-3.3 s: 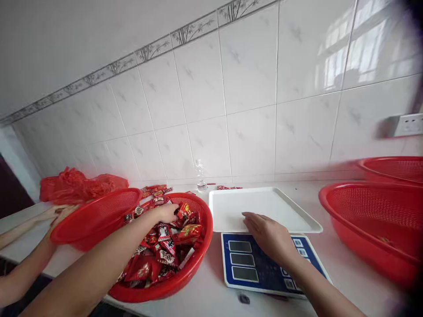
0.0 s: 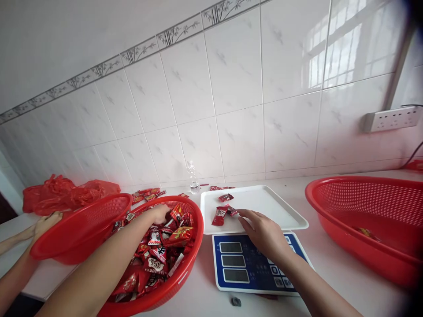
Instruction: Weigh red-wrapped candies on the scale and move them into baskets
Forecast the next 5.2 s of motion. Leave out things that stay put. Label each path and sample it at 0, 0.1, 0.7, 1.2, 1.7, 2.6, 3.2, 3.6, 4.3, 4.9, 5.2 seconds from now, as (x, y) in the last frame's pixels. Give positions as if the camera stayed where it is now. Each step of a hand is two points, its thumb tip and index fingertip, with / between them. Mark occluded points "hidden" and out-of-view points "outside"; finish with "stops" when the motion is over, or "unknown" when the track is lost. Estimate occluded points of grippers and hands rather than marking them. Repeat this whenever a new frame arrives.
handful of red-wrapped candies: (223, 210) (223, 210) (223, 210) (223, 210) (223, 210) (223, 210) (239, 201) (237, 198) (145, 179) hidden hidden
small orange-red candy: hidden hidden (196, 190) (212, 210) stops
right hand: (242, 216)/(235, 211) (242, 216)/(236, 211) (243, 215)/(237, 210) (244, 214)/(238, 208) (244, 215)/(238, 209) (245, 213)/(239, 208) (247, 209)/(240, 207) (248, 210)/(241, 208) (245, 212)/(240, 211) (242, 214)/(238, 213) (237, 221)/(231, 217)

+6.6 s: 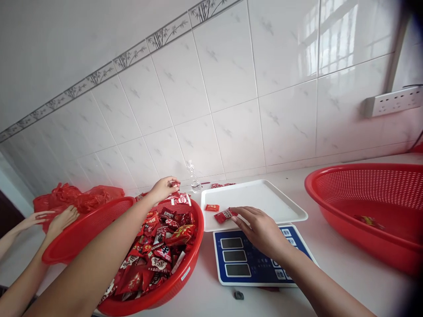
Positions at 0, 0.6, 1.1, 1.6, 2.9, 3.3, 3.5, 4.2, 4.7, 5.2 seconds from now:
handful of red-wrapped candies: (175, 187) (222, 211) (222, 211) (222, 211) (222, 211) (222, 211) (222, 211) (222, 211) (215, 210) (216, 205)
left hand: (182, 189)/(181, 185) (227, 195)/(227, 189) (177, 215)/(176, 213) (181, 223)/(182, 221) (179, 221)/(182, 218) (195, 197)/(196, 191) (220, 207)/(221, 198) (217, 234)/(220, 215) (228, 282)/(234, 271) (227, 270)/(234, 271)
right hand: (234, 216)/(228, 212) (238, 212)/(233, 208) (234, 219)/(229, 214) (234, 217)/(229, 215) (236, 215)/(231, 210) (240, 209)/(236, 205) (242, 206)/(238, 202) (239, 213)/(234, 205) (204, 217)/(211, 198) (213, 210)/(216, 203)

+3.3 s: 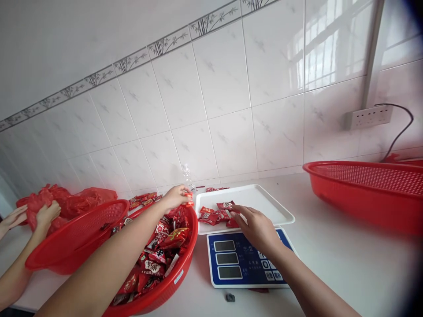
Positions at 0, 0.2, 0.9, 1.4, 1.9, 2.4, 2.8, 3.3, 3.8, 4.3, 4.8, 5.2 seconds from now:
handful of red-wrapped candies: (215, 214) (215, 214) (215, 214) (209, 213) (210, 208) (227, 178) (329, 190) hidden hidden hidden hidden hidden
small orange-red candy: (188, 197) hidden hidden hidden hidden (210, 208) (210, 208) (210, 208) (247, 198) hidden hidden hidden
left hand: (190, 200)/(191, 195) (215, 210)/(215, 202) (210, 235)/(214, 217) (221, 283)/(226, 272) (220, 271)/(226, 272) (218, 267)/(224, 269) (219, 268)/(225, 272) (218, 266)/(224, 272) (218, 266)/(224, 274) (232, 287)/(239, 295) (175, 222)/(178, 217) (181, 229)/(183, 216)
right hand: (233, 212)/(229, 208) (235, 210)/(232, 206) (232, 216)/(227, 208) (199, 221)/(205, 202) (208, 214)/(211, 206) (226, 179)/(230, 181) (314, 186)/(330, 192) (220, 205)/(218, 197) (252, 201)/(244, 200) (267, 207)/(262, 202) (219, 213)/(217, 209) (220, 210)/(217, 206)

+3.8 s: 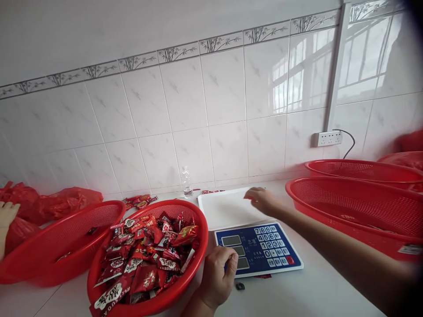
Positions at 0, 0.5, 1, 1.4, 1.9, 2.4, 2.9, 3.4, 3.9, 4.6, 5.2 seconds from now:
handful of red-wrapped candies: hidden hidden hidden hidden hidden hidden (181, 217) (183, 192) (219, 207) stops
left hand: (234, 255)/(239, 263) (250, 271)/(256, 278) (186, 220)/(188, 215) (186, 228)/(186, 216) unknown
right hand: (254, 200)/(246, 200) (267, 205)/(261, 201) (226, 211)/(222, 207) (226, 208)/(221, 205) (228, 209)/(222, 204) (227, 208)/(222, 204) (228, 208)/(223, 204) (228, 207)/(224, 202) (235, 205)/(227, 198) (241, 199)/(235, 194) (253, 179)/(245, 174)

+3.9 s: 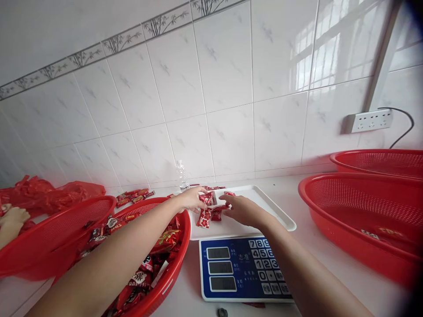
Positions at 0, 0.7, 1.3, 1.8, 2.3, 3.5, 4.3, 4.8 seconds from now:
handful of red-wrapped candies: (209, 210) (212, 211) (212, 211) (212, 211) (212, 211) (212, 211) (212, 211) (224, 213)
dark red candy packet: hidden hidden hidden hidden hidden hidden (215, 191) (233, 177)
left hand: (210, 211)/(211, 195) (208, 203)/(208, 197) (243, 198)/(241, 200) (184, 201)/(183, 203) unknown
right hand: (226, 210)/(219, 199) (236, 201)/(231, 193) (249, 179)/(240, 171) (238, 181)/(232, 171) (232, 189)/(226, 181) (233, 215)/(221, 208) (217, 198)/(210, 187) (235, 181)/(230, 177)

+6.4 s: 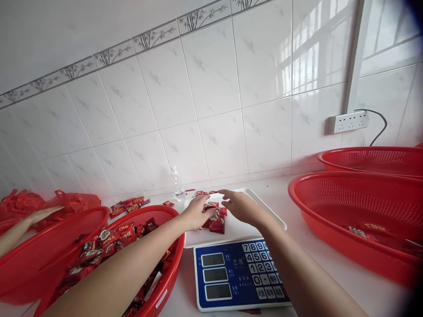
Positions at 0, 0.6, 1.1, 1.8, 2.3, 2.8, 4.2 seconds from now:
handful of red-wrapped candies: (215, 217) (215, 221) (216, 215) (209, 193) (124, 186) hidden hidden
small red-wrapped candy: hidden hidden hidden (201, 224) (201, 224) (201, 224) (187, 220)
left hand: (215, 210)/(213, 195) (223, 232)/(227, 218) (233, 223)/(222, 211) (211, 193)/(210, 195) (129, 180)/(130, 185) (83, 219)/(79, 219) (183, 220)/(185, 211)
right hand: (225, 202)/(217, 193) (226, 200)/(219, 192) (224, 200)/(218, 193) (224, 196)/(220, 190) (220, 200)/(217, 195) (207, 217)/(203, 209) (189, 224)/(181, 219)

